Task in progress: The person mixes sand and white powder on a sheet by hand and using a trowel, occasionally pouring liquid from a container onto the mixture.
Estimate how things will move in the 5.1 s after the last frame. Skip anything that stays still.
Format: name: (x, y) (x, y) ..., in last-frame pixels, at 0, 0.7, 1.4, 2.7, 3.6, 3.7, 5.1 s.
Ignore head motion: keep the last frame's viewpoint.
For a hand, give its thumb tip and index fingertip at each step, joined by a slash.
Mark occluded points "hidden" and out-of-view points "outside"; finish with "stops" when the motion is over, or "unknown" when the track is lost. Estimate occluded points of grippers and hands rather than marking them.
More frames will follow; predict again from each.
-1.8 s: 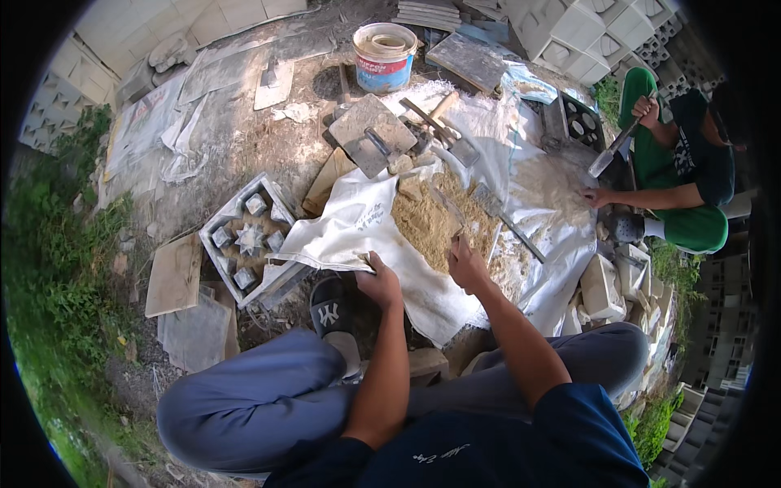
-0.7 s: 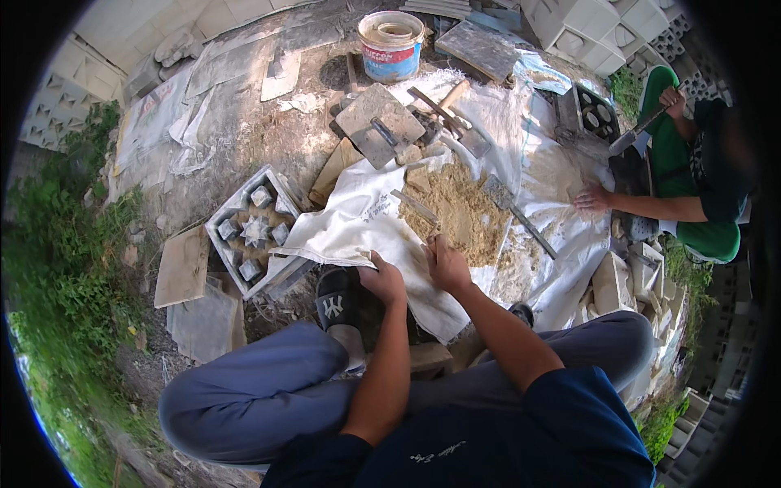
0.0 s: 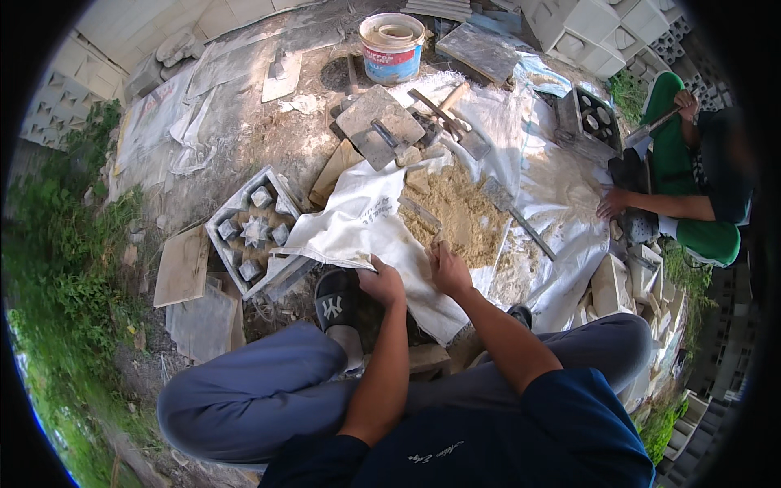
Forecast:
wooden-handled trowel: (432, 229) (429, 237) (430, 237) (427, 231) (426, 225) (425, 234) (421, 243)
right hand: (430, 255)/(438, 251) (428, 258)/(437, 256) (430, 258)/(436, 254) (421, 257)/(429, 251) (420, 252)/(428, 251) (422, 258)/(431, 256) (418, 274)/(429, 270)

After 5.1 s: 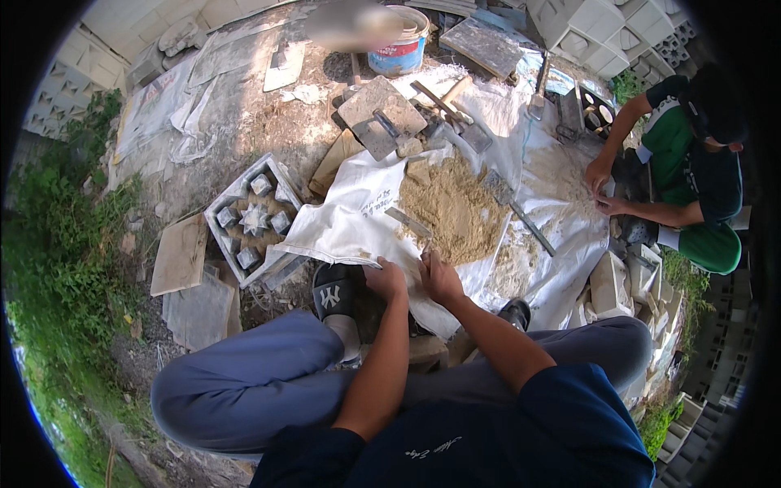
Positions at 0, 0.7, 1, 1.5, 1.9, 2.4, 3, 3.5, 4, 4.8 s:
wooden-handled trowel: (423, 234) (447, 256) (442, 258) (461, 263) (462, 259) (463, 260) (481, 217) (487, 221) stops
flat scraper with long metal handle: (514, 207) (514, 207) (514, 207) (514, 207) (514, 207) (514, 207) (514, 207) (522, 214) (507, 211) (444, 262)
left hand: (382, 255)/(369, 254) (413, 269)/(400, 273) (409, 270)/(397, 273) (399, 261)/(371, 262) (424, 250)/(423, 245) (441, 266)/(437, 260) (426, 228)/(424, 229) (410, 238)/(408, 233) (403, 247)/(401, 238) (411, 262)/(406, 243)
right hand: (420, 264)/(431, 261) (441, 283)/(450, 282) (438, 285)/(448, 283) (453, 289)/(460, 293) (454, 281)/(460, 289) (457, 277)/(459, 285) (491, 231)/(494, 231) (524, 235)/(536, 218) (509, 223)/(514, 232) (449, 278)/(454, 287)

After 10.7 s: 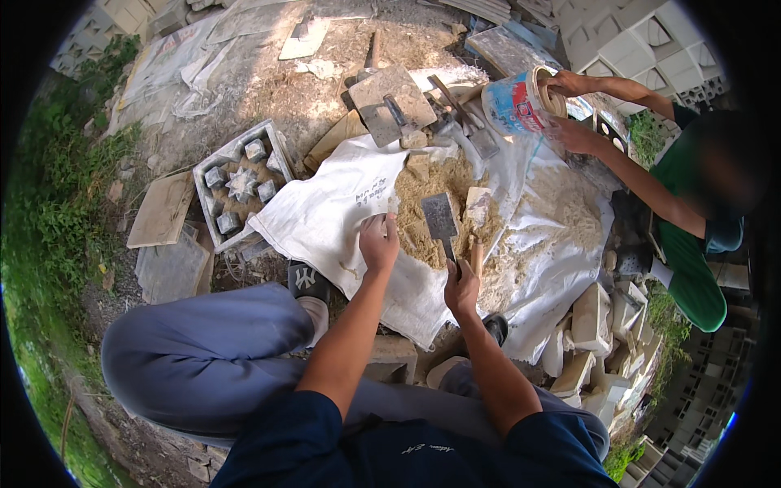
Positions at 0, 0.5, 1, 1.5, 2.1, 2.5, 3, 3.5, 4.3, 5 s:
flat scraper with long metal handle: (448, 246) (446, 229) (441, 218) (442, 216) (441, 214) (434, 217) (428, 222) (434, 215) (421, 236) (418, 242)
left hand: (393, 216)/(392, 213) (404, 247)/(391, 221) stops
right hand: (450, 259)/(453, 271) (453, 242)/(452, 239) (446, 229)/(446, 234) (443, 228)/(445, 229) (442, 225)/(442, 217) (438, 230)/(439, 221) (431, 236)/(432, 227) (435, 229)/(435, 218) (425, 252)/(427, 242) (423, 252)/(425, 244)

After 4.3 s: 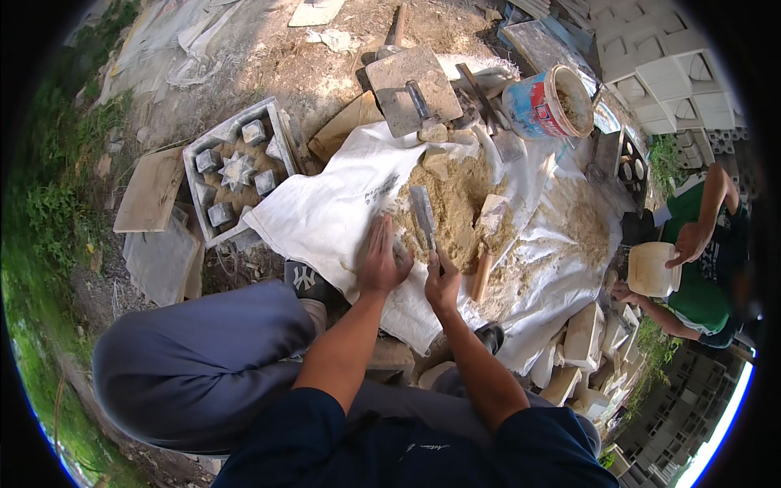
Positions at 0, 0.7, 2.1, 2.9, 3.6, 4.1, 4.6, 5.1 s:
flat scraper with long metal handle: (431, 238) (427, 243) (446, 235) (476, 228) (461, 239) (461, 244) (458, 242) (453, 241)
right hand: (433, 255)/(436, 244) (431, 256)/(433, 246) (448, 250)/(452, 243) (464, 249)/(473, 233) (457, 254)/(464, 246) (460, 258)/(464, 252) (458, 255)/(463, 249) (453, 257)/(457, 250)

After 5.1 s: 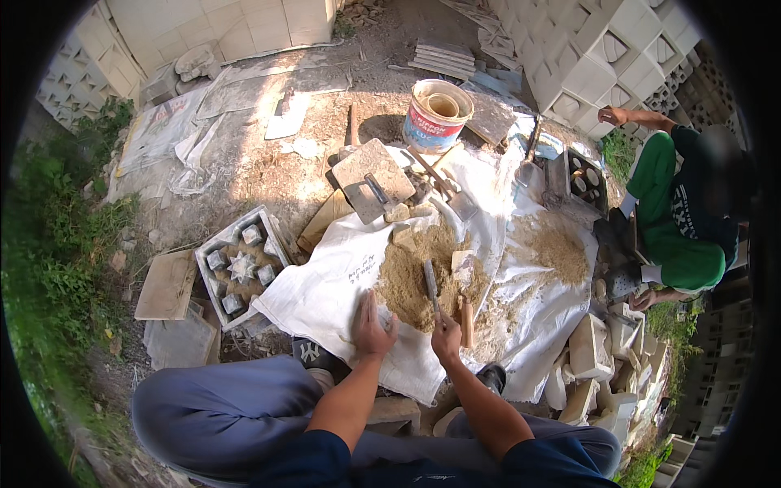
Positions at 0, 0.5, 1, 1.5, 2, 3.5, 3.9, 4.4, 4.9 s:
flat scraper with long metal handle: (434, 300) (437, 295) (430, 282) (432, 278) (432, 285) (418, 298) (427, 312) (428, 313) (434, 313)
right hand: (438, 314)/(441, 307) (437, 307)/(442, 300) (431, 292)/(435, 287) (431, 289)/(432, 285) (432, 298)/(432, 296) (423, 313)/(425, 308) (430, 328)/(432, 325) (431, 326)/(431, 337) (439, 325)/(439, 340)

